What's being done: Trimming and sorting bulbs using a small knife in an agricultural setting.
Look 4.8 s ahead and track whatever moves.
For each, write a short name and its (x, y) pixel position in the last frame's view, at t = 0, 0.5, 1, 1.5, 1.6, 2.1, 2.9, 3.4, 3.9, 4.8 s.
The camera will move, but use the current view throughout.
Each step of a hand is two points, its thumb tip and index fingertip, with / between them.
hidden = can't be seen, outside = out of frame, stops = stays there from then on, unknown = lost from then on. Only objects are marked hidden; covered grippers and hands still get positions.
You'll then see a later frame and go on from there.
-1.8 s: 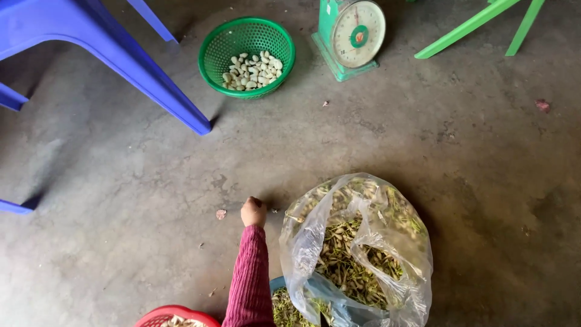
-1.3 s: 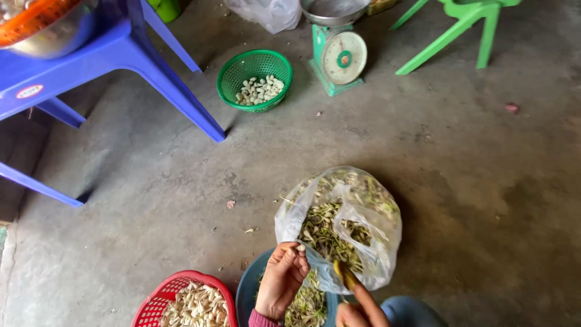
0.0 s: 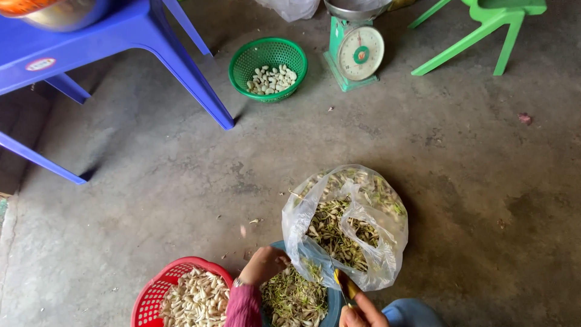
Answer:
small knife with green handle: (348, 298) (356, 291) (363, 285) (315, 307) (311, 319) outside outside outside outside outside
white bulb with stem: (297, 194) (300, 183) (299, 200) (294, 243) (292, 257) outside outside outside outside hidden
left hand: (286, 263)/(291, 260) (295, 186)/(294, 186) (293, 202)/(293, 202) (299, 307)/(300, 304) (296, 317)/(295, 315) outside outside outside outside outside

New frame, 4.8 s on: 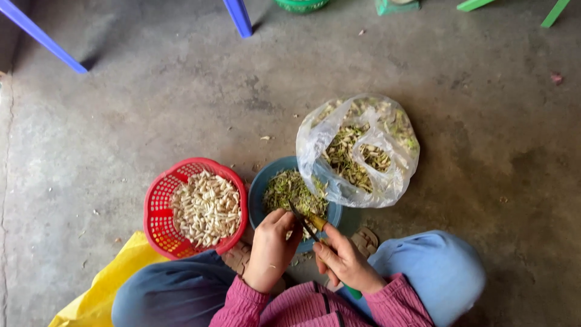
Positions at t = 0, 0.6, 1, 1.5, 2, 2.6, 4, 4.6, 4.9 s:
small knife with green handle: (317, 240) (329, 240) (341, 245) (325, 258) (321, 250) (318, 249) (331, 245) (315, 247) (317, 247)
left hand: (299, 229)/(299, 223) (268, 220)/(270, 222) (283, 230)/(284, 229) (297, 235)/(296, 222) (294, 241)/(296, 233) (291, 237)/(294, 229) (295, 241)/(291, 232) (292, 234)/(287, 220) (290, 233)/(289, 225)
right hand: (316, 247)/(310, 218) (321, 236)/(315, 213) (335, 236)/(327, 220) (317, 249)/(309, 216) (319, 249)/(303, 224) (322, 248)/(303, 225) (328, 233)/(315, 215) (315, 252)/(307, 222) (315, 251)/(307, 220)

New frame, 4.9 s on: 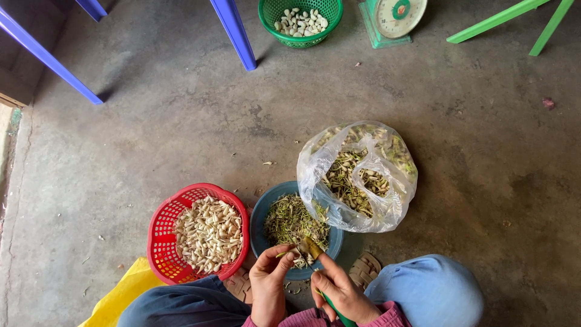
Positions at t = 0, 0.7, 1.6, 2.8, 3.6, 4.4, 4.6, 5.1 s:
left hand: (290, 257)/(289, 249) (296, 255)/(298, 247) (255, 260)/(260, 253) (293, 260)/(289, 252) (295, 263)/(291, 256) (292, 259)/(291, 246) (293, 260)/(288, 241) (292, 258)/(291, 247)
right hand: (314, 275)/(306, 244) (316, 260)/(308, 238) (314, 266)/(317, 243) (315, 273)/(301, 249) (316, 273)/(301, 251) (310, 275)/(306, 242) (311, 275)/(305, 246) (321, 264)/(315, 242)

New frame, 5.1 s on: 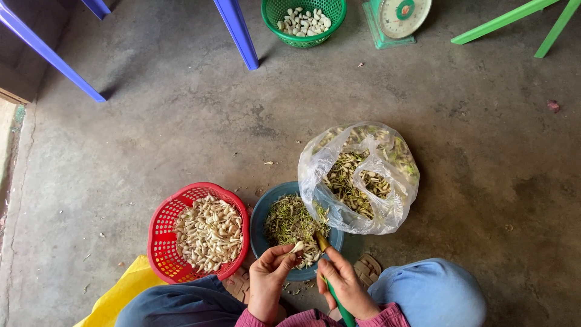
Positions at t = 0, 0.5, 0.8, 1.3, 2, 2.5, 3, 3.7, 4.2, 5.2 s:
small knife with green handle: (326, 271) (314, 272) (314, 274) (325, 273) (317, 273) (316, 272) (326, 272) (313, 271) (315, 271) (321, 265)
right hand: (322, 266)/(316, 243) (312, 276)/(308, 243) (312, 277)/(312, 241) (320, 266)/(311, 241) (317, 275)/(305, 255) (314, 274)/(309, 243) (323, 264)/(312, 264) (313, 276)/(308, 246) (313, 274)/(306, 249) (315, 264)/(312, 237)

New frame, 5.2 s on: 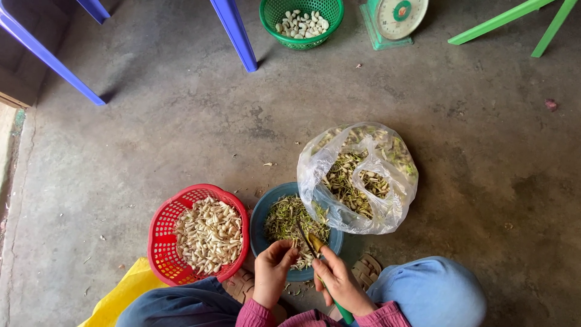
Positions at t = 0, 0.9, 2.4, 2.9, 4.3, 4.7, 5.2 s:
small knife with green handle: (320, 264) (327, 274) (322, 274) (322, 273) (315, 279) (318, 279) (329, 270)
left hand: (295, 253)/(294, 245) (272, 237)/(276, 237) (290, 254)/(289, 252) (290, 255)/(291, 254) (291, 255)/(289, 247) stops
right hand: (315, 263)/(312, 237) (318, 260)/(312, 240) (318, 269)/(304, 245) (318, 267)/(305, 246) (313, 276)/(311, 239) (316, 271)/(312, 239) (323, 261)/(321, 232)

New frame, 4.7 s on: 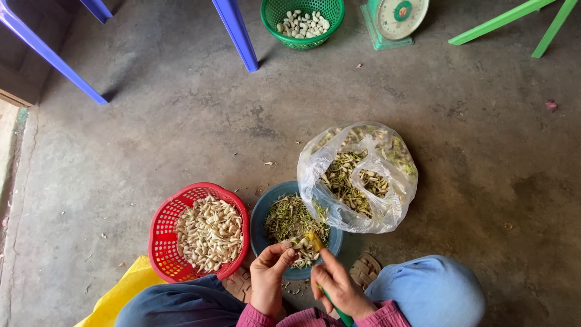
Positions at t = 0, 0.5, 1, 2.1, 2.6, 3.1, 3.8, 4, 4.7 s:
small knife with green handle: (318, 277) (329, 269) (320, 270) (319, 270) (318, 271) (318, 271) (317, 272) (320, 272) (322, 273)
right hand: (316, 270)/(313, 238) (323, 259)/(321, 231) (317, 265)/(306, 243) (317, 269)/(304, 242) (315, 272)/(305, 245) (316, 272)/(304, 246) (315, 272)/(301, 252) (317, 269)/(304, 247) (316, 266)/(308, 235)

